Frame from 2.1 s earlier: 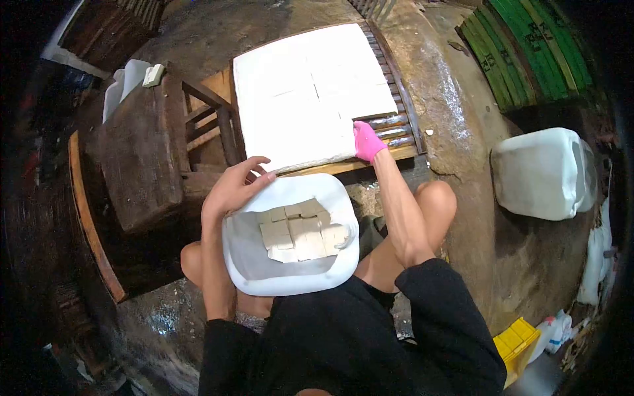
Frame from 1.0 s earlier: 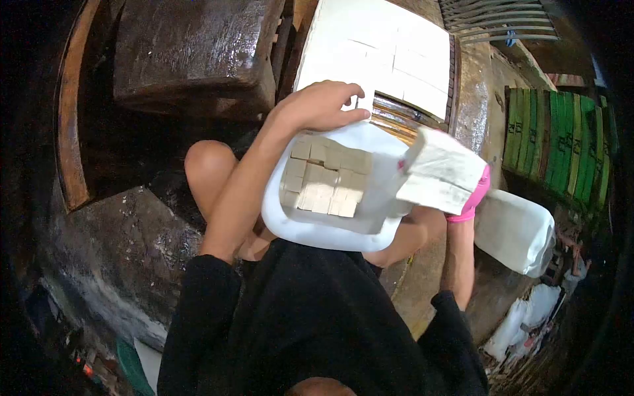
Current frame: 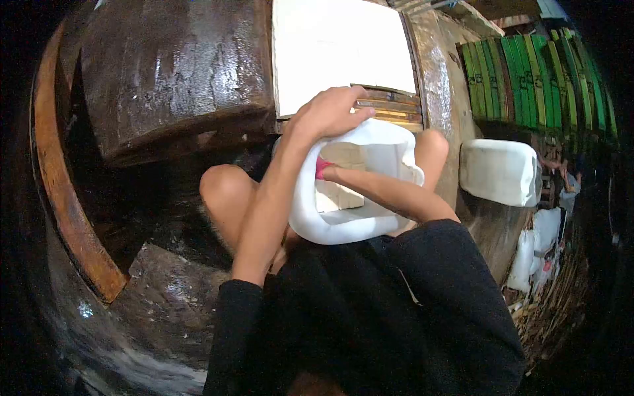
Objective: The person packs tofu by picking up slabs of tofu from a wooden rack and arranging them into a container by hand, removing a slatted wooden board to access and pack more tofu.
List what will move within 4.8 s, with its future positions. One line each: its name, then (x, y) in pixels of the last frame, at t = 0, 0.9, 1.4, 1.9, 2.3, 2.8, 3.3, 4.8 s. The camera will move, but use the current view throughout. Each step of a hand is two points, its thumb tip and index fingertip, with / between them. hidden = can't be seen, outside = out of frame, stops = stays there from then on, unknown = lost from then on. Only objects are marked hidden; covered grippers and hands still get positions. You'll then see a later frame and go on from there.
white tofu slab: (395, 80) (395, 80) (395, 80) (395, 80) (395, 80) (398, 79) (452, 107) (346, 146)
left hand: (370, 112)/(362, 99) (368, 112)/(357, 94) (370, 113)/(357, 97) (371, 112)/(357, 95) (371, 113)/(349, 100) (362, 107)/(350, 96) (357, 107)/(345, 93) (360, 98)/(356, 92)
right hand: (298, 184)/(300, 185) (298, 175)/(297, 176) (301, 185)/(300, 186) (326, 192)/(317, 190) (417, 80)/(419, 74) (415, 65)/(396, 65) (476, 105)/(446, 83) (319, 164)/(322, 161)

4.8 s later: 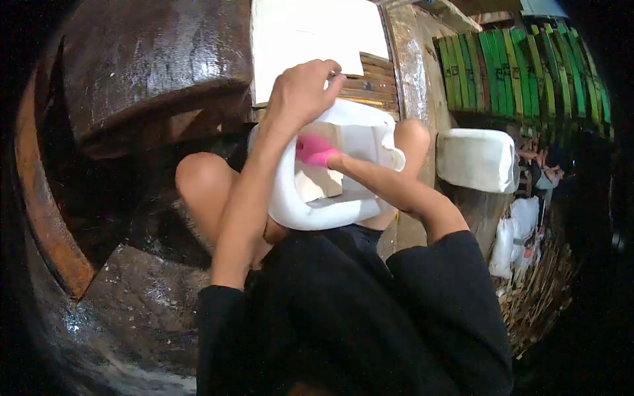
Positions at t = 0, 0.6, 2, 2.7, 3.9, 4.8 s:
white tofu slab: (344, 61) (344, 61) (416, 113) (340, 175) hidden hidden
left hand: (340, 78)/(335, 73) (350, 107)/(333, 91) (336, 99)/(323, 86) (330, 105)/(321, 92) (333, 105)/(318, 95) (324, 97)/(312, 92)
right hand: (296, 152)/(298, 150) (403, 56)/(384, 56) (456, 87)/(401, 77) (311, 147)/(310, 144) (367, 62)/(345, 72) (321, 38)/(297, 39)

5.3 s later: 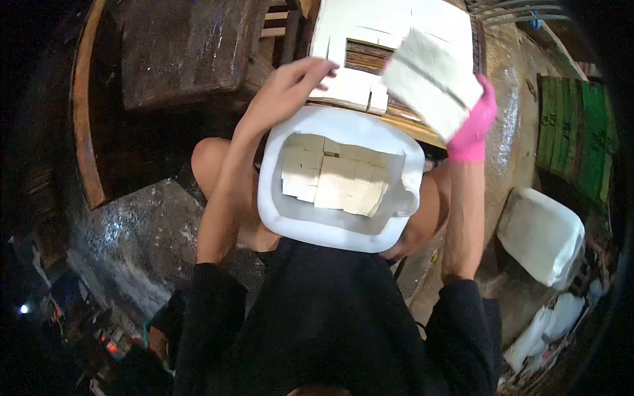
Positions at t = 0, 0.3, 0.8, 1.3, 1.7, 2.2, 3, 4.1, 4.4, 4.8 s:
white tofu slab: (431, 85) (364, 188) (359, 156) (367, 155) (368, 156) hidden hidden hidden hidden hidden
white tofu slab: (364, 92) (364, 92) (364, 92) (364, 92) (364, 92) (364, 92) (365, 90) (326, 178) (359, 160) (354, 158)
left hand: (333, 74)/(335, 70) (338, 75)/(339, 66) (321, 74)/(322, 61) (322, 78)/(326, 66) (327, 77)/(330, 67) (328, 79)/(324, 79) (331, 90)/(323, 83) (326, 94)/(323, 81) stops
right hand: (477, 77)/(442, 59) (415, 159)/(365, 150) (324, 136)/(326, 136) (317, 135)/(323, 133) (311, 144)/(318, 140) (413, 83)/(396, 85) (364, 77)/(362, 76) (325, 186)/(331, 172) (358, 149)/(358, 147) (346, 148)/(346, 143)

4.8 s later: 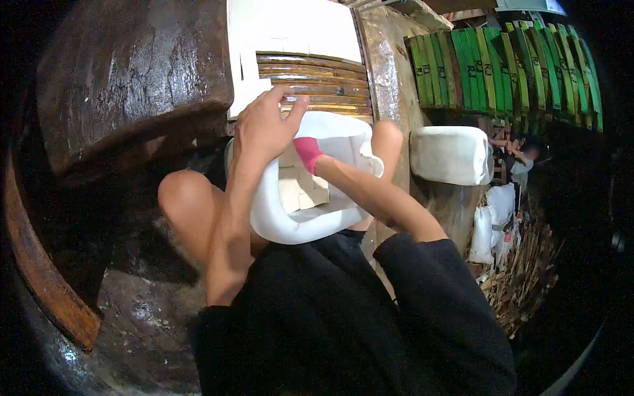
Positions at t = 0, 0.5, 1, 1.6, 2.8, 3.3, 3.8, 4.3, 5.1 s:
small white tofu piece: (263, 87) (263, 87) (263, 87) (272, 95) hidden (328, 186) hidden hidden hidden
left hand: (303, 100)/(288, 94) (300, 93)/(286, 91) (293, 99)/(282, 95) (279, 99)/(270, 94) (281, 106)/(271, 104) (290, 103)/(274, 101) (289, 110)/(275, 104) (301, 107)/(284, 106) (286, 102)/(272, 103)
right hand: (282, 152)/(278, 149) (279, 155)/(277, 154) (283, 160)/(287, 160) (289, 116)/(270, 77) (313, 69)/(305, 64) (336, 195)/(319, 176) (303, 159)/(306, 152) (390, 56)/(378, 55) (359, 43)/(343, 40)

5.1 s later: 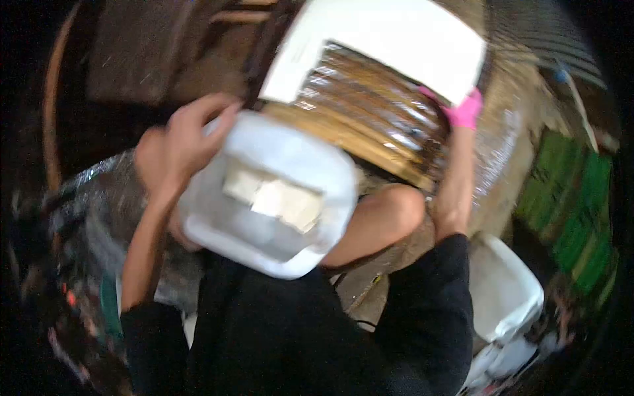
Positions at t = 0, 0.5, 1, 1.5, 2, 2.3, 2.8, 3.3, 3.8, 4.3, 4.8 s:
white tofu slab: (448, 84) (442, 197) (242, 210) (282, 199) hidden hidden hidden hidden hidden hidden hidden
white tofu slab: (404, 59) (404, 59) (404, 59) (404, 59) (404, 59) (404, 59) (404, 57) (436, 121) (251, 212) (291, 196) hidden
left hand: (233, 111)/(232, 105) (233, 117)/(235, 109) (222, 124)/(231, 113) (221, 125)/(230, 111) (223, 123)/(228, 112) (231, 119)/(232, 110) (231, 110)/(232, 104) (229, 116)/(232, 107) (218, 123)/(227, 110) stops
right hand: (470, 87)/(456, 74) (485, 188)/(457, 147) (229, 178)/(228, 184) (246, 155)/(252, 156) (200, 212)/(210, 200) (450, 77)/(450, 72) (431, 50)/(407, 43) (477, 112)/(441, 92) (238, 179)/(239, 186) (270, 165)/(278, 160) (277, 169)/(285, 161)

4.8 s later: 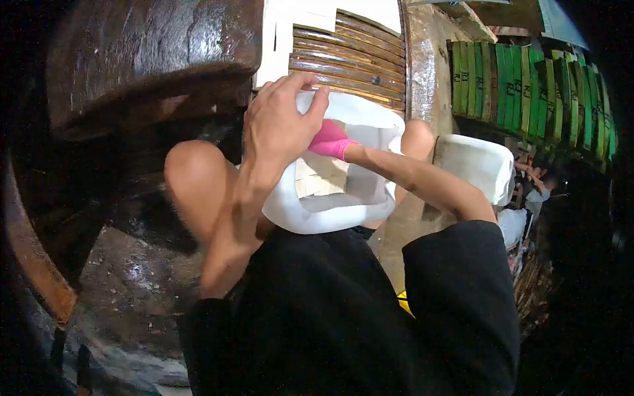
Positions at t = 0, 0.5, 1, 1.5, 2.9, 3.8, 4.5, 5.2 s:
white tofu slab: (316, 16) (316, 16) (305, 16) (340, 15) (340, 157) (374, 162) hidden hidden
white tofu slab: hidden (385, 16) (385, 16) (385, 16) (385, 16) (385, 16) (384, 18) (443, 57)
left hand: (323, 90)/(312, 82) (326, 87)/(316, 79) (318, 82)/(308, 80) (308, 79)/(298, 79) (319, 98)/(309, 90) (340, 91)/(324, 86) (334, 86)/(326, 77) (328, 88)/(310, 86)
right hand: (301, 147)/(298, 140) (384, 25)/(362, 25) (323, 5)/(312, 7) (368, 5)/(342, 3) (316, 142)/(324, 144) (440, 84)/(417, 84) (396, 16)/(388, 14) (451, 65)/(437, 43)

